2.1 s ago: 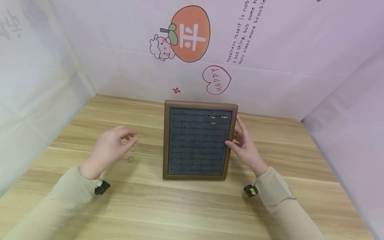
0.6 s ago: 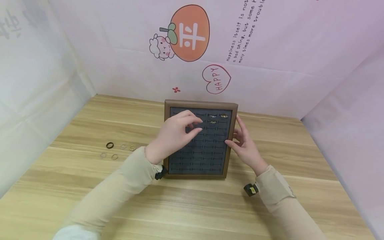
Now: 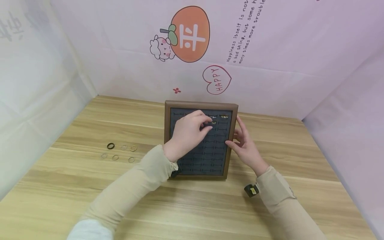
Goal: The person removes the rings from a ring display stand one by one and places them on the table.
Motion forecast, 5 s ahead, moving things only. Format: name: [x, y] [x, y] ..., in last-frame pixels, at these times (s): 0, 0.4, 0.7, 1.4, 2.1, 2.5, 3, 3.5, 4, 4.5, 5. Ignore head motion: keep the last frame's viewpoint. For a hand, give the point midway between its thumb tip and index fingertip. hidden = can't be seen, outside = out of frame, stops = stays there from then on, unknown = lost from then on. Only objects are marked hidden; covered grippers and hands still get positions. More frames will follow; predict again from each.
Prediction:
thin gold ring: [214, 123] [214, 123] [215, 123] [214, 125] [207, 128] [187, 133] [159, 136] [126, 142] [104, 152] [101, 161] [100, 166]
left hand: [216, 125] [216, 124] [217, 124] [217, 127] [210, 133] [189, 137] [163, 139] [130, 146] [108, 157] [104, 167] [102, 171]

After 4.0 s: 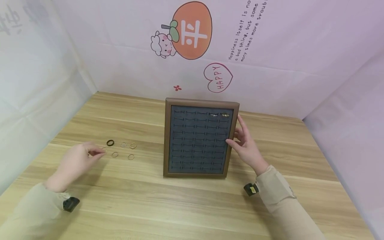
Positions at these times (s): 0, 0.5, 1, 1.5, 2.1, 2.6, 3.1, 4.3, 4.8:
thin gold ring: [103, 149] [101, 158] [100, 163] stops
left hand: [107, 154] [104, 164] [101, 168] [102, 166] [111, 149] [132, 137] [153, 128] [211, 120] [216, 117]

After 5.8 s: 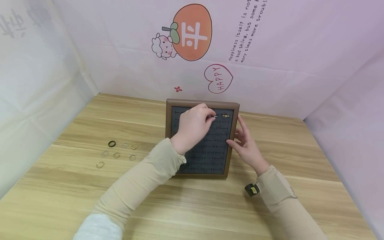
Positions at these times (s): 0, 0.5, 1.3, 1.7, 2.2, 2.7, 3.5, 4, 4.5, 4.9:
silver-toned ring: [215, 116] [215, 117] [213, 117] [206, 120] [180, 123] [143, 130] [124, 157] [124, 164] [123, 167] [123, 168]
left hand: [218, 117] [218, 118] [215, 121] [207, 125] [183, 128] [147, 134] [127, 161] [126, 169] [126, 172] [126, 173]

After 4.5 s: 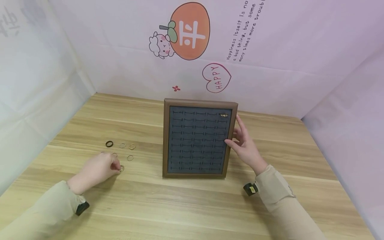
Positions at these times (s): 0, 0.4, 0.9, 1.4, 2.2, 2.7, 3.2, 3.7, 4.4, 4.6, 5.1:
left hand: [124, 172] [124, 174] [126, 165] [130, 145] [159, 127] [185, 125] [209, 123] [224, 118] [229, 116] [229, 117] [228, 119]

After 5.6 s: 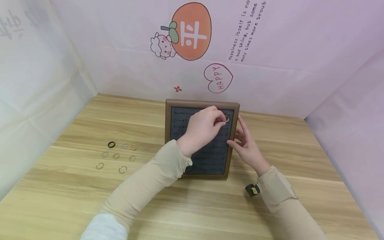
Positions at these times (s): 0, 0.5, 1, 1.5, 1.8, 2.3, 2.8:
ornate gold ring: [226, 119] [204, 126] [169, 127] [143, 139] [140, 151] [141, 163] [141, 168]
left hand: [228, 123] [206, 131] [171, 132] [146, 142] [143, 155] [143, 167] [143, 172]

